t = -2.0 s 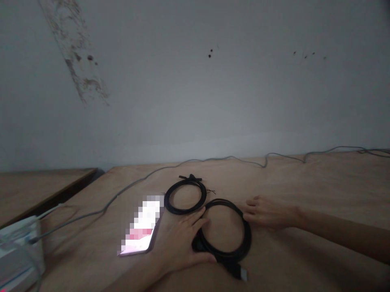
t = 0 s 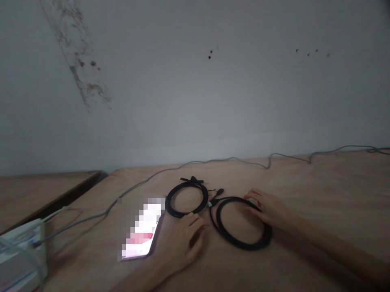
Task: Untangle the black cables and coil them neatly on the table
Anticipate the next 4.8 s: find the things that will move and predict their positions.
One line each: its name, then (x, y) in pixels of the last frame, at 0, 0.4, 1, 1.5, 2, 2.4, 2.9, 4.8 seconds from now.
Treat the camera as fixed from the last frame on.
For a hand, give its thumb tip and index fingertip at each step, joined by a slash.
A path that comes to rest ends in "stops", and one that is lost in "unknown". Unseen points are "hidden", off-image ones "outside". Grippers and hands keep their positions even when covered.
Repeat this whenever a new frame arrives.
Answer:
coiled black cable with silver plug: (243, 222) (244, 230) (232, 238) (230, 233) (228, 228) (226, 231) (198, 200) (232, 240)
left hand: (202, 234)/(208, 229) (202, 235)/(210, 228) (220, 276)/(219, 232) (216, 262)/(225, 257) (204, 250)/(215, 249) (213, 256)/(227, 259) (194, 219)/(202, 217) (219, 267)/(225, 240)
right hand: (247, 206)/(244, 203) (251, 208)/(247, 206) (251, 222)/(257, 224) (254, 195)/(264, 213) (257, 194)/(264, 211) (259, 192)/(266, 210) (254, 197)/(264, 212) (245, 210)/(261, 224)

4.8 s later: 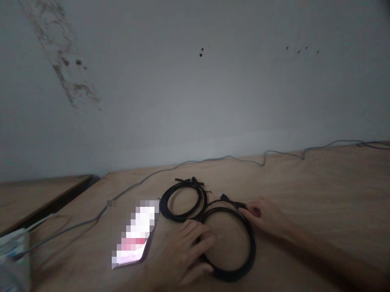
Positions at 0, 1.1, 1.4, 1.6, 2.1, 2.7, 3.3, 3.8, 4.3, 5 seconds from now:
coiled black cable with silver plug: (227, 240) (244, 234) (241, 237) (240, 237) (234, 219) (234, 219) (231, 238) (233, 239) (228, 235) (228, 235)
left hand: (213, 270)/(219, 241) (187, 216)/(190, 214) (186, 215)/(189, 211) (183, 216)/(189, 209) (183, 215)/(189, 210) (189, 219)/(195, 211) (200, 240)/(202, 244) (203, 242)/(203, 244) (198, 231)/(199, 237) (198, 231)/(200, 235)
right hand: (240, 209)/(256, 223) (245, 210)/(253, 214) (245, 203)/(251, 213) (245, 219)/(246, 211) (249, 207)/(248, 208) (252, 212)/(246, 208) (251, 226)/(247, 225) (254, 226)/(248, 224) (250, 227)/(248, 225) (248, 225)/(248, 224)

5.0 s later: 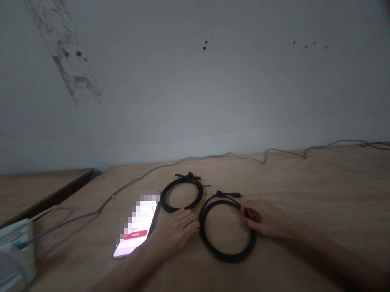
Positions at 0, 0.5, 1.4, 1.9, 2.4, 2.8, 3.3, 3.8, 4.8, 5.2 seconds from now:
coiled black cable with silver plug: (227, 230) (226, 225) (230, 223) (228, 223) (229, 223) (227, 228) (223, 236) (224, 237) (235, 248) (235, 247)
left hand: (198, 225)/(200, 229) (193, 218)/(194, 225) (192, 215)/(191, 221) (199, 214)/(194, 225) (208, 241)/(215, 229) (211, 253)/(213, 245) (200, 229)/(203, 226) (202, 234)/(207, 228) (205, 236)/(212, 226) (210, 243)/(215, 226)
right hand: (247, 221)/(247, 220) (248, 220)/(245, 219) (250, 215)/(248, 215) (240, 241)/(222, 235) (246, 209)/(237, 206) (251, 204)/(259, 214) (246, 223)/(240, 219) (243, 217)/(240, 218) (243, 214)/(240, 214) (245, 213)/(240, 214)

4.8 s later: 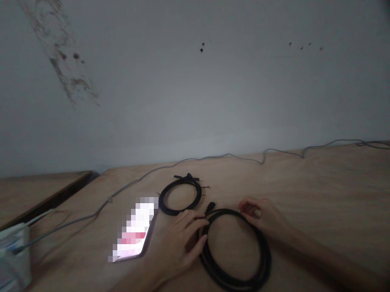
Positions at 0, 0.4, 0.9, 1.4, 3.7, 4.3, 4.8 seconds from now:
left hand: (204, 237)/(211, 227) (209, 245)/(214, 227) stops
right hand: (242, 214)/(239, 215) (244, 213)/(239, 214) (242, 213)/(238, 216) (242, 214)/(238, 217) (242, 212)/(237, 217) (248, 204)/(242, 207) (250, 199)/(246, 199)

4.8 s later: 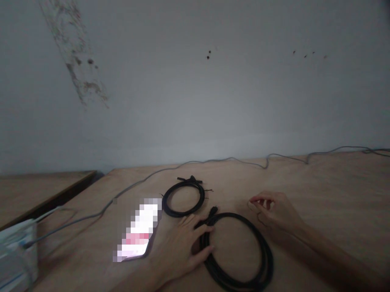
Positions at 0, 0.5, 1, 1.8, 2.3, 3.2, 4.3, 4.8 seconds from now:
coiled black cable with silver plug: (237, 251) (237, 252) (241, 253) (243, 248) (242, 247) (239, 224) (228, 203) (228, 202)
thick coiled black cable: (183, 198) (183, 198) (183, 198) (183, 198) (183, 198) (185, 198) (186, 202) (196, 227)
left hand: (212, 250)/(215, 231) (212, 248)/(215, 230) (212, 247)/(215, 226) (191, 219)/(196, 211) (186, 214)/(194, 209) (186, 214)/(196, 210) (191, 219)/(200, 215) (196, 224)/(201, 214)
right hand: (254, 203)/(250, 203) (258, 207)/(258, 209) (245, 223)/(244, 223) (255, 220)/(254, 221) (257, 285)/(255, 258) (260, 256)/(248, 243) (251, 222)/(240, 215) (251, 218)/(240, 214)

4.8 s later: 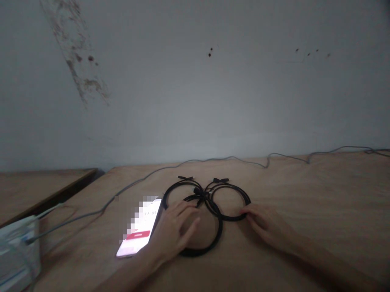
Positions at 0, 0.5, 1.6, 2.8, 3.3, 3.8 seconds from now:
thick coiled black cable: (196, 225) (201, 233) (225, 255) stops
left hand: (197, 223)/(201, 213) (190, 216)/(190, 213) (199, 235)/(205, 233) (200, 233)/(210, 221) stops
right hand: (251, 217)/(240, 213) (250, 217)/(241, 211) (248, 227)/(240, 226) (252, 231)/(244, 231) (249, 232)/(249, 235) (241, 227)/(242, 232)

